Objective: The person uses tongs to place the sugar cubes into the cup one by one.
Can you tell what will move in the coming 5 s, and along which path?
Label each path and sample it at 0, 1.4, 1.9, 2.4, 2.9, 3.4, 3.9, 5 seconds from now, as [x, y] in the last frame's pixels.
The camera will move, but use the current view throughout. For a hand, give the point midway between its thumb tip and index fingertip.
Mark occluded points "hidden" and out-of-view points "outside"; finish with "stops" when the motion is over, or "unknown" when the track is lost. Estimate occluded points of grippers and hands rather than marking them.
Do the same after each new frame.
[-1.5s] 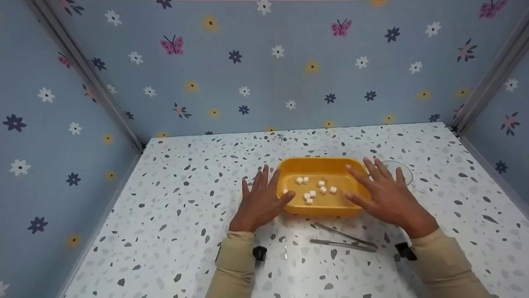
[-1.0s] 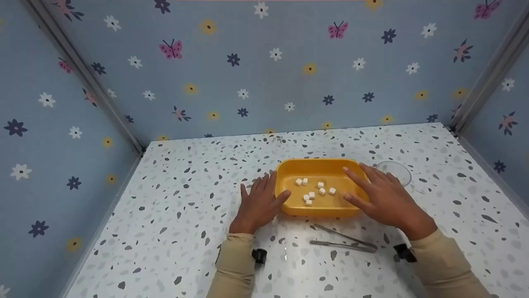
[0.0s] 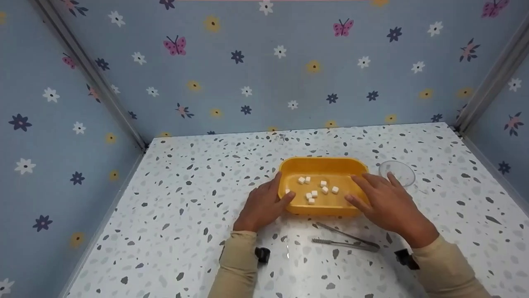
right hand: [343, 183] [346, 221] [339, 231] [342, 239] stops

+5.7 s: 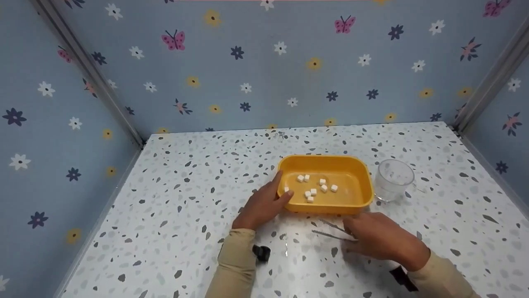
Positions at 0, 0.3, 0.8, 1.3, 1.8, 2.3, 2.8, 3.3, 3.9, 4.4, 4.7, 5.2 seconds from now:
metal tongs: [341, 234] [342, 230] [343, 221] [345, 212] [348, 201] [347, 199] [348, 194] [350, 191] [352, 189] [356, 187] [356, 189] [355, 191]
right hand: [339, 238] [338, 231] [342, 224] [345, 215] [347, 206] [346, 202] [346, 197] [348, 193] [350, 189] stops

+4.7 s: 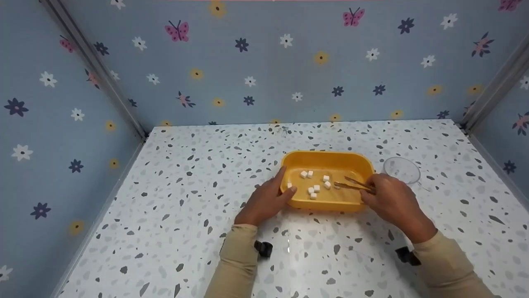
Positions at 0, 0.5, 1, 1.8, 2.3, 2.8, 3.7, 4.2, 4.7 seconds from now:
metal tongs: [360, 186] [359, 189] [358, 190] [357, 190] [357, 189] [359, 188] [362, 184] [368, 182] [375, 180]
white sugar cube: [337, 185] [337, 185] [338, 184] [336, 185] [336, 185] [336, 185] [341, 180] [346, 177] [352, 175]
right hand: [359, 187] [357, 188] [353, 188] [353, 188] [352, 188] [354, 187] [360, 184] [366, 181] [372, 180]

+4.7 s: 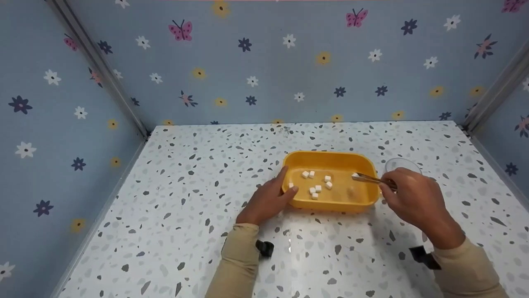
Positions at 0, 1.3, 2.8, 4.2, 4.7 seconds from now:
metal tongs: [377, 180] [395, 173] [418, 170] [414, 179] [412, 180]
white sugar cube: [355, 175] [373, 166] [396, 165] hidden hidden
right hand: [374, 181] [395, 173] [424, 169] [414, 177] [412, 178]

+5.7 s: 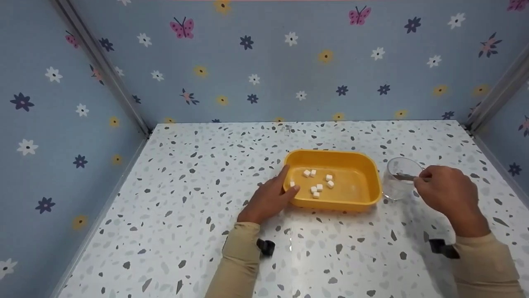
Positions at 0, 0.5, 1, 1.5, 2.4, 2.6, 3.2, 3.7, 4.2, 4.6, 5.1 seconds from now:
metal tongs: [412, 178] [414, 174] [414, 172] [415, 170] [399, 170] [396, 172] [383, 177] [377, 180] [369, 181] [362, 184] [355, 187]
right hand: [413, 177] [417, 175] [418, 173] [419, 172] [402, 172] [398, 173] [384, 176] [377, 179] [368, 180] [360, 183] [353, 186]

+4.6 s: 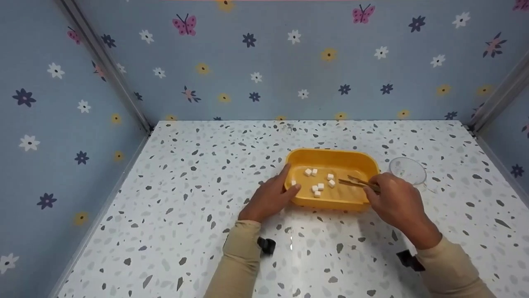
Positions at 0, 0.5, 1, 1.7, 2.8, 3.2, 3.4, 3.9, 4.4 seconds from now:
metal tongs: [364, 184] [357, 187] [353, 186] [351, 186] [352, 186] [353, 185] [354, 185] [356, 184] [360, 180]
white sugar cube: [331, 183] [331, 183] [331, 183] [331, 182] [332, 182] [333, 180] [334, 180] [336, 178] [339, 175]
right hand: [362, 182] [355, 185] [350, 185] [347, 185] [350, 184] [351, 183] [352, 182] [353, 181] [358, 179]

